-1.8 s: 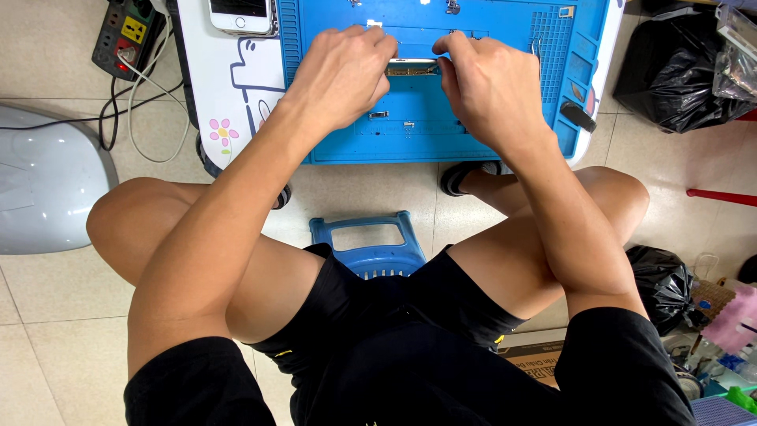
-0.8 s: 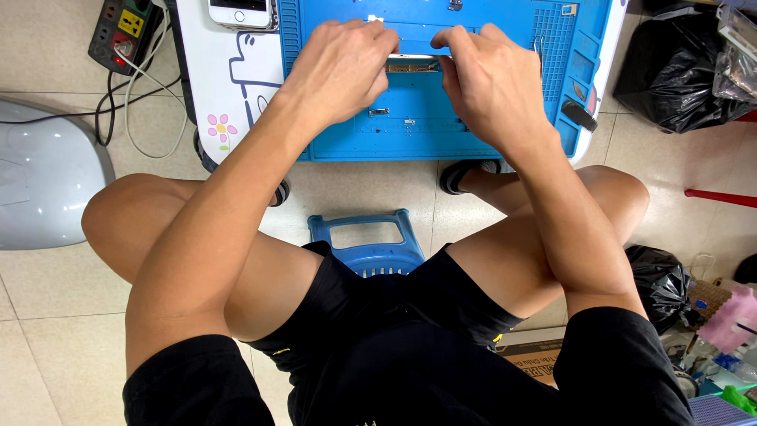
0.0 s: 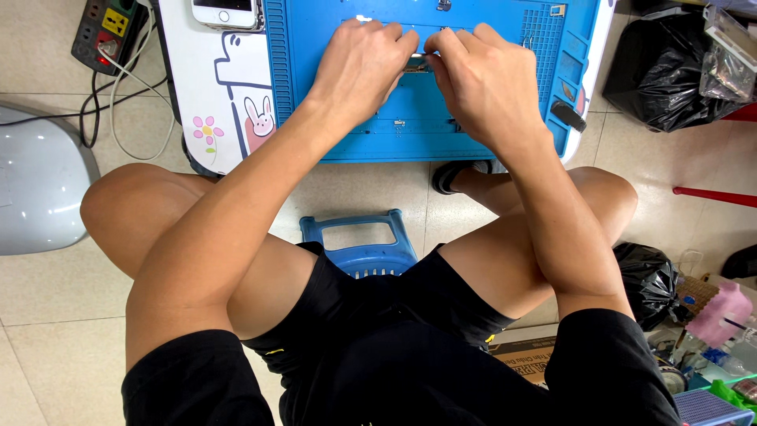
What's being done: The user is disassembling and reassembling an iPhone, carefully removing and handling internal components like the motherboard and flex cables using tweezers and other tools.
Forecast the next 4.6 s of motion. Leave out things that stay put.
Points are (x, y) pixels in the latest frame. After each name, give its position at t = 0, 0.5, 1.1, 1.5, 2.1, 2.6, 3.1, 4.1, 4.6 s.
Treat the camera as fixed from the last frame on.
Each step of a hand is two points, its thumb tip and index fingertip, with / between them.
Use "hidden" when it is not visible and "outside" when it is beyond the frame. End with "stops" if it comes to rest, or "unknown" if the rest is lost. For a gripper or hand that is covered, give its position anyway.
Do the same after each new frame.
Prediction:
blue precision screwdriver: hidden (434, 59) (434, 64) (432, 63) (435, 61) (440, 62) (429, 64) (461, 65) hidden
right hand: (433, 51)/(440, 52) (441, 58)/(440, 49) (443, 62)/(442, 55) (440, 64)/(440, 54) (448, 59)/(440, 51) (435, 52)/(440, 50) (443, 58)/(434, 52) (451, 62)/(447, 41) outside/(531, 2)

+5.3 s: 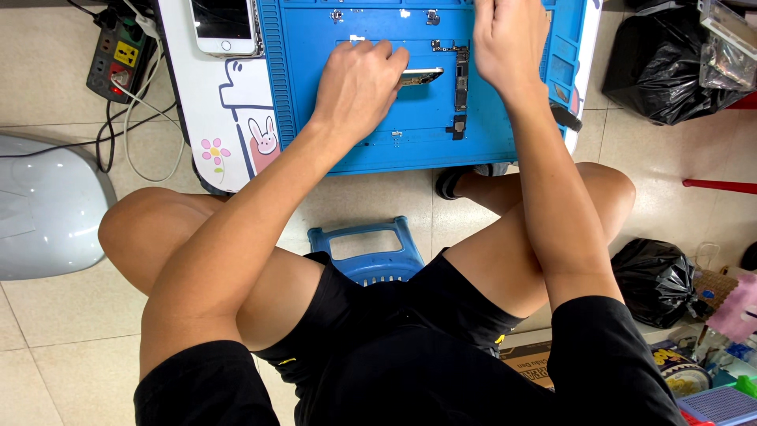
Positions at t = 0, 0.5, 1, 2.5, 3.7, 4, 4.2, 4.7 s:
blue precision screwdriver: hidden hidden hidden (472, 1) (512, 14) (490, 41) (475, 58) (450, 88)
left hand: (389, 79)/(388, 75) (391, 81)/(389, 75) (390, 80)/(391, 74) (388, 75)/(390, 75) (384, 69)/(388, 76) (388, 72)/(389, 73) (388, 75)/(390, 71) (374, 75)/(391, 70)
right hand: outside/(487, 14) outside outside outside (501, 5)/(496, 14) (479, 37)/(477, 37) (474, 67)/(472, 53) (438, 91)/(441, 82)

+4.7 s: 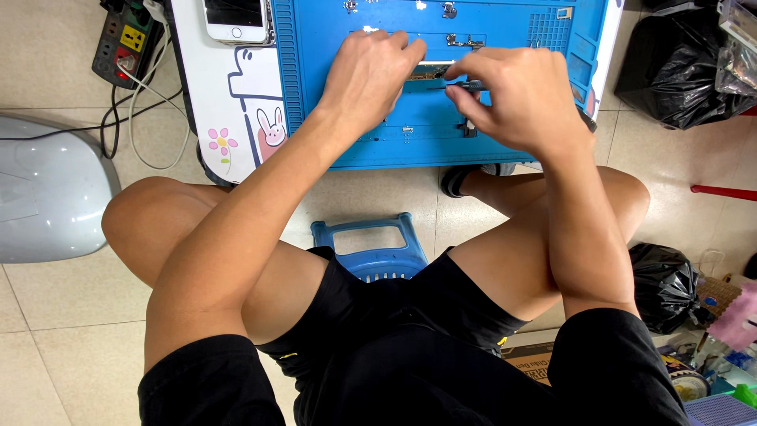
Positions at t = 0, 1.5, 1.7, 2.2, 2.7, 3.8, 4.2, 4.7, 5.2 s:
blue precision screwdriver: (466, 84) (452, 80) (452, 79) (451, 79) (451, 77) (434, 65) stops
left hand: (387, 68)/(404, 63) (392, 66)/(405, 64) (391, 66)/(405, 64) (394, 67)/(405, 64) (396, 66)/(405, 64) (398, 63)/(407, 59) (395, 61)/(398, 68) (395, 61)/(411, 47) (400, 66)/(405, 59)
right hand: (454, 86)/(457, 77) (428, 81)/(441, 76) (428, 80)/(440, 75) (427, 81)/(439, 75) (430, 74)/(446, 70) (423, 56)/(443, 60) (427, 64)/(421, 46) (431, 59)/(428, 41) (424, 57)/(440, 54)

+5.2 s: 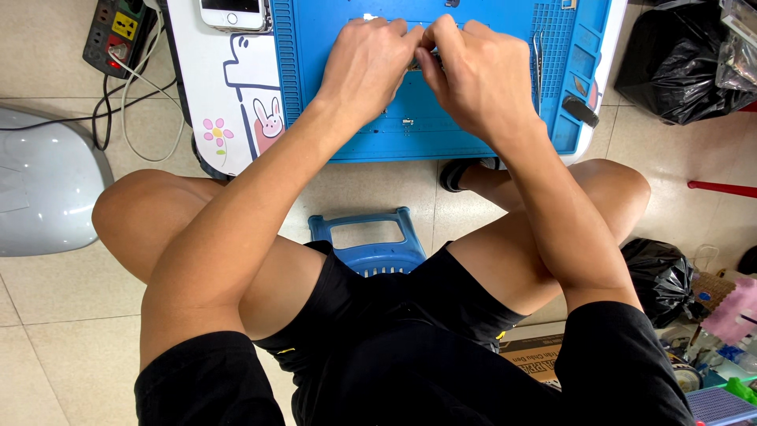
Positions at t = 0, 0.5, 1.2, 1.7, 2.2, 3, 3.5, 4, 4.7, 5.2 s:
blue precision screwdriver: (434, 54) (440, 58) (438, 55) (437, 58) (439, 58) (441, 59) (440, 59) (499, 30) outside outside
left hand: (400, 56)/(406, 49) (399, 53)/(409, 46) (393, 55)/(407, 49) (393, 55)/(407, 48) (393, 55)/(409, 47) (394, 55)/(411, 45) (400, 54)/(410, 45) (389, 56)/(405, 52) (383, 53)/(403, 55) (384, 52)/(405, 53)
right hand: (426, 46)/(443, 44) (433, 49)/(435, 39) (432, 46)/(440, 48) (432, 51)/(437, 47) (437, 51)/(435, 44) (433, 51)/(438, 37) (435, 51)/(435, 40) (499, 14)/(500, 18) outside outside

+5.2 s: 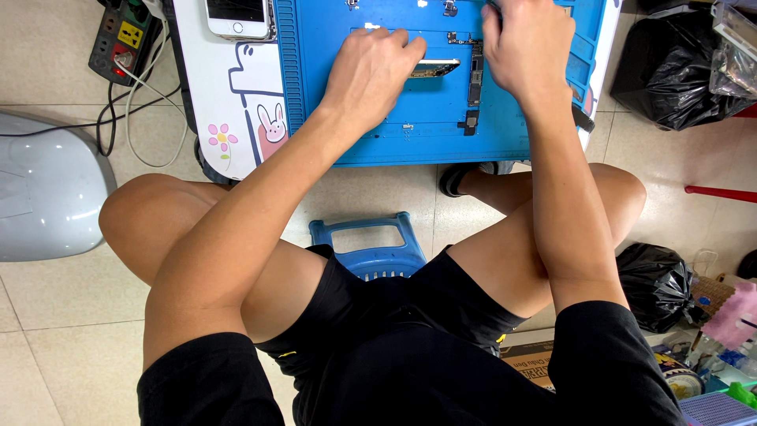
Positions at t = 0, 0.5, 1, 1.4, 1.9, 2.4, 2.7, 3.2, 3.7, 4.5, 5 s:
blue precision screwdriver: (494, 7) hidden hidden hidden (524, 19) (564, 17) (580, 16) (600, 15) (588, 41) stops
curved metal tweezers: (535, 77) (535, 77) (535, 77) (535, 77) (535, 77) (535, 77) (535, 77) (535, 77) (533, 71) (481, 86) (459, 81)
left hand: (384, 60)/(404, 61) (383, 60)/(403, 61) (382, 60)/(402, 61) (383, 62)/(403, 60) (410, 75)/(405, 61) (410, 72)/(403, 62) stops
right hand: (492, 6)/(492, 4) (486, 8)/(486, 5) (489, 11)/(480, 5) (498, 6)/(504, 6) (503, 4)/(506, 21) (620, 8)/(625, 17) (603, 12)/(607, 18) (590, 15)/(604, 25) (529, 70)/(539, 78) (472, 81)/(471, 89) (453, 79)/(462, 78)

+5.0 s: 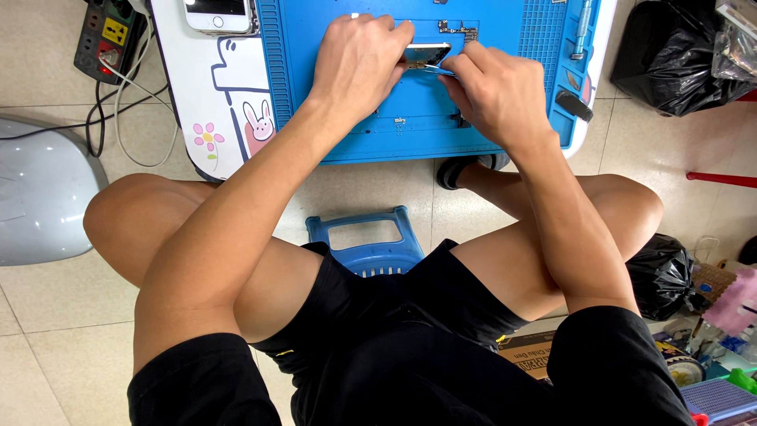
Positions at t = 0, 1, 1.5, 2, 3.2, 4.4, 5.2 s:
curved metal tweezers: (447, 72) (436, 71) (436, 72) (436, 71) (484, 1) (467, 5) (462, 8)
left hand: (400, 59)/(395, 47) (400, 62)/(396, 46) (400, 62)/(396, 46) (400, 63)/(397, 46) (381, 51)/(395, 51) stops
right hand: (444, 70)/(453, 68) (438, 68)/(443, 67) (439, 70)/(442, 67) (437, 66)/(443, 66) outside/(488, 7) outside outside

